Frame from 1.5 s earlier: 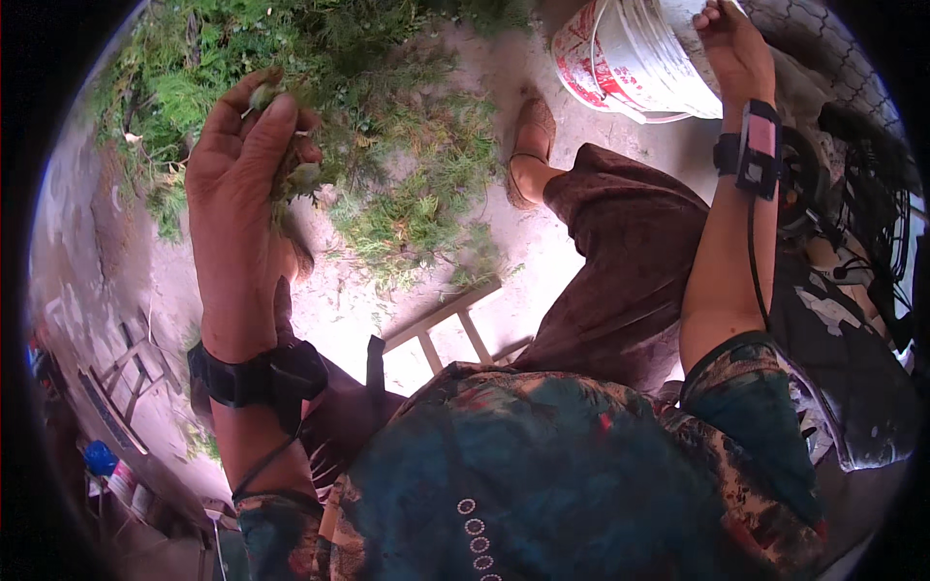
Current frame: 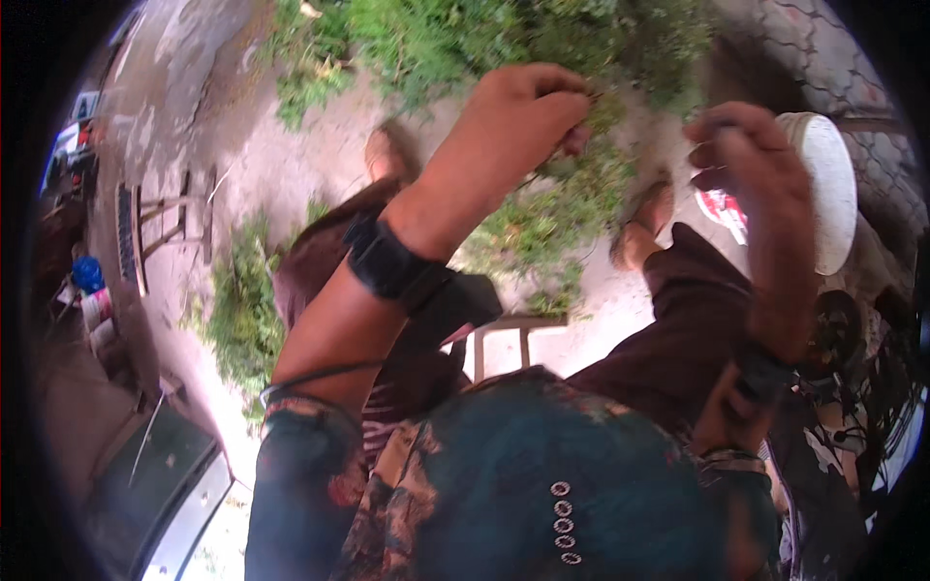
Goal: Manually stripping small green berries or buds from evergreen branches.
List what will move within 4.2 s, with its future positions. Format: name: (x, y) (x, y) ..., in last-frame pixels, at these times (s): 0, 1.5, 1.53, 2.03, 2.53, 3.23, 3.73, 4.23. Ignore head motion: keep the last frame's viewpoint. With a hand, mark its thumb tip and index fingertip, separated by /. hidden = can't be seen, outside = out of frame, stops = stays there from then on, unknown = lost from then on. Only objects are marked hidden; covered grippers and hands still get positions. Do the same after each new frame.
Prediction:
small evergreen sprig with berries: (570, 148) (604, 216) (606, 212) (576, 170) (540, 148) (387, 46) (477, 67) (517, 73)
left hand: (618, 113)/(614, 105) (609, 202)/(620, 200) (609, 198)/(620, 196) (572, 138)/(589, 150) (536, 90)/(548, 94) (397, 16)/outside (470, 46)/(466, 15) (504, 66)/(516, 26)
right hand: (742, 187)/(733, 151) (641, 188)/(637, 188) (647, 182)/(642, 183) (649, 157)/(645, 155) (590, 152)/(593, 157) (535, 94)/(528, 118) (487, 104)/(490, 122) (488, 115)/(489, 130)

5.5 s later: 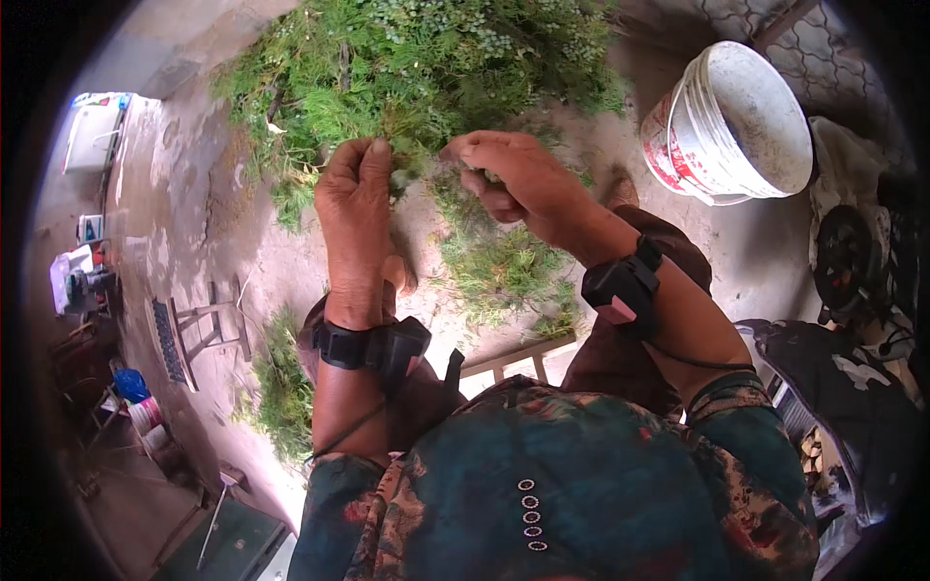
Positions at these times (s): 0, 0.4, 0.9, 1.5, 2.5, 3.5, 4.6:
small evergreen sprig with berries: (405, 163) (428, 151) (458, 136) (495, 119) (411, 155) hidden hidden
left hand: (388, 145)/(400, 149) (450, 181)/(419, 152) (378, 146)/(484, 100) (324, 156)/(419, 108) (404, 138)/(416, 143) (382, 122)/(394, 125) (446, 142)/(452, 151)
right hand: (458, 160)/(446, 171) (486, 142)/(492, 163) (509, 119)/(503, 137) (497, 124)/(501, 148) (490, 101)/(488, 112) (477, 344)/(472, 328) (462, 156)/(481, 181)

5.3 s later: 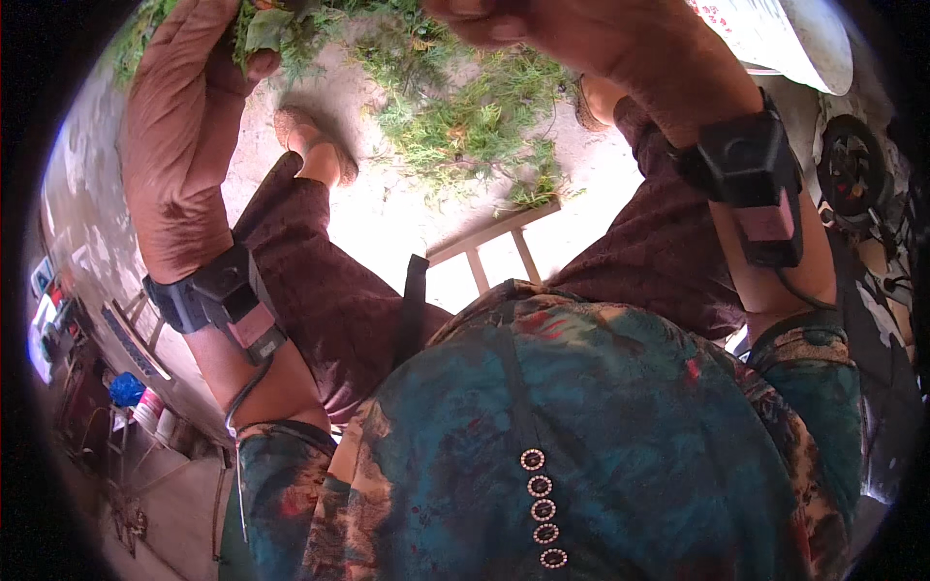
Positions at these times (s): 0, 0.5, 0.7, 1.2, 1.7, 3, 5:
small evergreen sprig with berries: (273, 29) (263, 32) (290, 12) (287, 18) (309, 4) outside outside
left hand: outside (204, 22)/outside outside outside outside outside outside

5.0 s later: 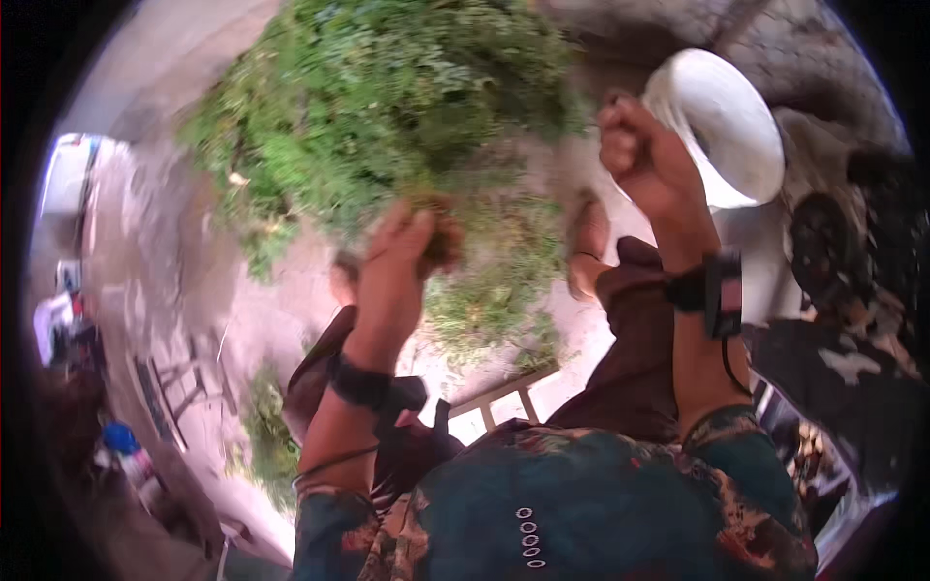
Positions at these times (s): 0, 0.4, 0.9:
small evergreen sprig with berries: (436, 232) (427, 195) (425, 168)
left hand: (422, 215)/(438, 202) (423, 224)/(423, 209) (398, 227)/(395, 182)
right hand: (626, 105)/(611, 100) (452, 190)/(452, 186) (459, 189)/(454, 189)

